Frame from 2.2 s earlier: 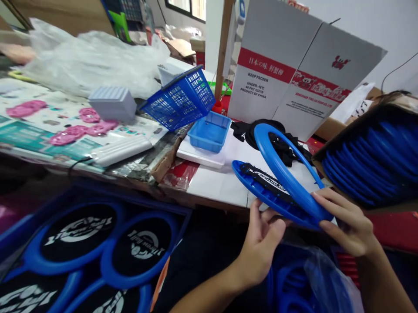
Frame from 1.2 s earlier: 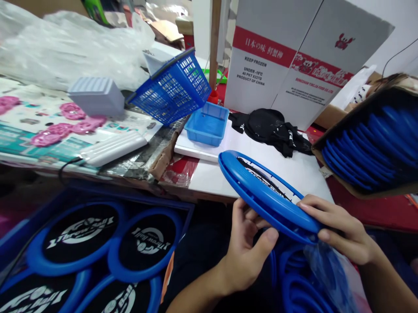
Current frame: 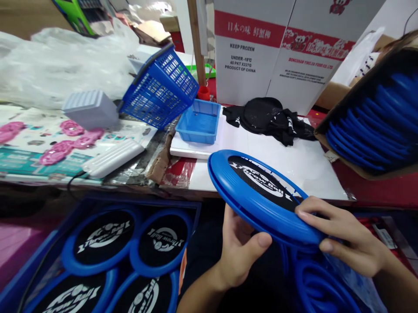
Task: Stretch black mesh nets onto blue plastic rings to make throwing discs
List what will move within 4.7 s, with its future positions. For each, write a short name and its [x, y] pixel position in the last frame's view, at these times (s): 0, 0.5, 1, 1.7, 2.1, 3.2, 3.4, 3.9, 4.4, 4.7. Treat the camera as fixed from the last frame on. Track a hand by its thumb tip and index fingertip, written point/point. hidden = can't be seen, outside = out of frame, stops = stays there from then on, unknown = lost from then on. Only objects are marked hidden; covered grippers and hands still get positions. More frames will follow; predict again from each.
blue ring with black printed mesh: [266, 199] [267, 199] [264, 198] [263, 199] [264, 201] [273, 204] [273, 203] [274, 203] [269, 196] [269, 193]
plain blue plastic ring: [267, 193] [268, 193] [266, 192] [264, 194] [265, 196] [274, 199] [274, 198] [274, 201] [269, 196] [269, 193]
left hand: [268, 235]/[250, 188] [275, 236]/[256, 189] [274, 238]/[256, 190] [273, 240]/[260, 196] [273, 240]/[261, 204] [274, 243]/[265, 203] [274, 243]/[264, 204] [274, 242]/[258, 192] [257, 218]/[253, 209] [260, 211]/[250, 208]
right hand: [323, 248]/[296, 216] [324, 248]/[303, 220] [324, 246]/[303, 222] [322, 245]/[299, 221] [326, 246]/[301, 223] [331, 253]/[308, 227] [333, 255]/[309, 229] [331, 255]/[307, 229] [299, 247]/[280, 236] [292, 243]/[270, 233]

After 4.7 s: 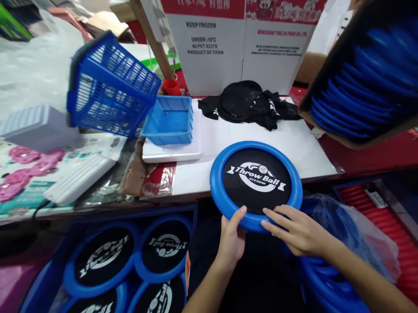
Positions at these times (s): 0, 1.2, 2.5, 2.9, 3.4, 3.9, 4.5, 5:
blue ring with black printed mesh: [256, 183] [257, 182] [248, 184] [243, 186] [240, 186] [239, 188] [240, 188] [246, 194]
plain blue plastic ring: [256, 183] [257, 182] [248, 184] [243, 186] [240, 186] [239, 188] [240, 188] [246, 194]
left hand: [247, 204]/[239, 202] [248, 215]/[239, 213] [236, 219]/[228, 218] [231, 221]/[222, 221] [227, 221]/[217, 224] [224, 221]/[215, 221] [224, 221]/[217, 217] [227, 225]/[218, 222]
right hand: [284, 228]/[261, 223] [295, 192]/[290, 192] [285, 192]/[283, 190] [276, 191]/[278, 187] [274, 194]/[285, 180] [273, 196]/[285, 184] [273, 194]/[283, 183] [287, 195]/[282, 193]

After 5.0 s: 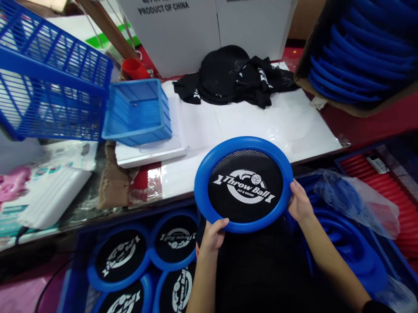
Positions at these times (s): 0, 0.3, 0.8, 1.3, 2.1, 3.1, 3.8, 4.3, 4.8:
blue ring with black printed mesh: [244, 184] [246, 188] [249, 208] [250, 218] [254, 209] [253, 210] [271, 210] stops
plain blue plastic ring: [244, 184] [245, 186] [249, 213] [250, 224] [254, 213] [253, 215] [272, 215] stops
left hand: [229, 218]/[219, 216] [229, 221]/[221, 209] [224, 224]/[234, 213] [215, 228]/[223, 223] [229, 220]/[234, 213] [219, 213]/[218, 201] [253, 226]/[258, 201] [239, 228]/[242, 199] [227, 213]/[233, 195]
right hand: [288, 181]/[283, 177] [292, 179]/[290, 168] [281, 205]/[269, 187] [291, 214]/[279, 198] [285, 221]/[273, 208] [297, 209]/[290, 194] [295, 218]/[286, 195] [301, 215]/[295, 196] [300, 221]/[294, 198]

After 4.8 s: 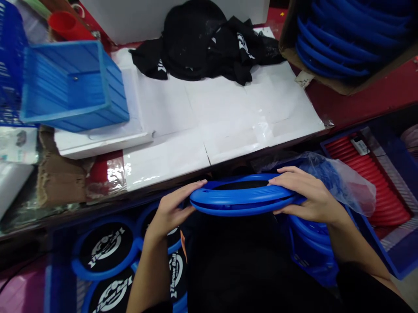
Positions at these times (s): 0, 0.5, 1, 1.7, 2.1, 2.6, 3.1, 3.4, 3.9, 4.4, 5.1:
blue ring with black printed mesh: [244, 197] [246, 199] [242, 197] [235, 201] [234, 197] [234, 199] [242, 195] [245, 203] [247, 217] [239, 204] [239, 199]
plain blue plastic ring: [244, 202] [246, 204] [242, 202] [235, 206] [234, 200] [234, 204] [242, 201] [245, 208] [247, 221] [239, 210] [239, 204]
left hand: [201, 202]/[205, 184] [196, 212]/[205, 194] [221, 216]/[226, 193] [232, 218]/[241, 201] [230, 209]/[240, 196] [195, 221]/[200, 200] [211, 216]/[218, 197] [219, 226]/[225, 192] [225, 254]/[230, 203] [222, 233]/[221, 206] [224, 230]/[226, 200]
right hand: [273, 207]/[267, 184] [284, 195]/[276, 185] [272, 200]/[261, 188] [258, 227]/[245, 202] [240, 210]/[234, 199] [269, 200]/[260, 191] [276, 199]/[268, 187] [272, 215]/[264, 189] [281, 238]/[263, 196] [269, 215]/[261, 197] [268, 217]/[255, 192]

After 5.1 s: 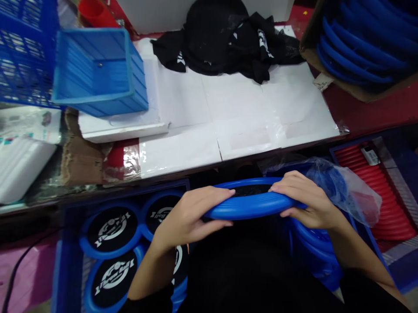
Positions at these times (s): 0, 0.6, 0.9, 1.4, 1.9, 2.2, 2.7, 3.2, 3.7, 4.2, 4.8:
blue ring with black printed mesh: [251, 197] [242, 198] [243, 197] [233, 201] [254, 198] [256, 201] [234, 243] [233, 210] [235, 166] [238, 166] [250, 160]
plain blue plastic ring: [251, 202] [242, 203] [243, 202] [234, 206] [254, 199] [256, 206] [233, 247] [233, 207] [235, 166] [238, 166] [250, 162]
left hand: [234, 225]/[239, 196] [234, 221]/[239, 200] [236, 217]/[239, 197] [192, 225]/[198, 200] [250, 199]/[253, 187] [222, 218]/[218, 204] [146, 252]/[186, 219] [110, 167]/[173, 163] [229, 96]/[219, 115] [220, 93]/[223, 112] [188, 179]/[178, 159]
right hand: [279, 217]/[268, 192] [256, 219]/[251, 197] [256, 211]/[251, 195] [279, 197]/[270, 181] [259, 207]/[257, 189] [292, 203]/[288, 186] [276, 267]/[278, 243] [301, 208]/[290, 189] [287, 150]/[276, 153] [290, 151]/[284, 153] [341, 124]/[312, 122]

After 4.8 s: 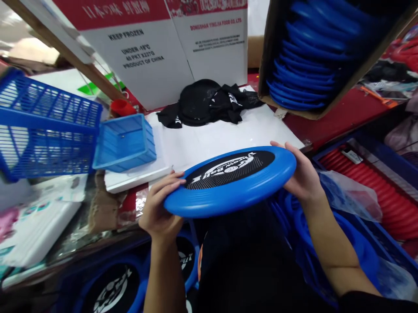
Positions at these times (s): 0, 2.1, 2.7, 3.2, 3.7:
blue ring with black printed mesh: [230, 177] [256, 182] [280, 179] [241, 163] [245, 166]
plain blue plastic ring: [230, 179] [256, 182] [280, 179] [241, 165] [245, 170]
left hand: [189, 200]/[181, 185] [308, 237]/[326, 234] [235, 180]/[214, 149] [187, 149]/[192, 145] unknown

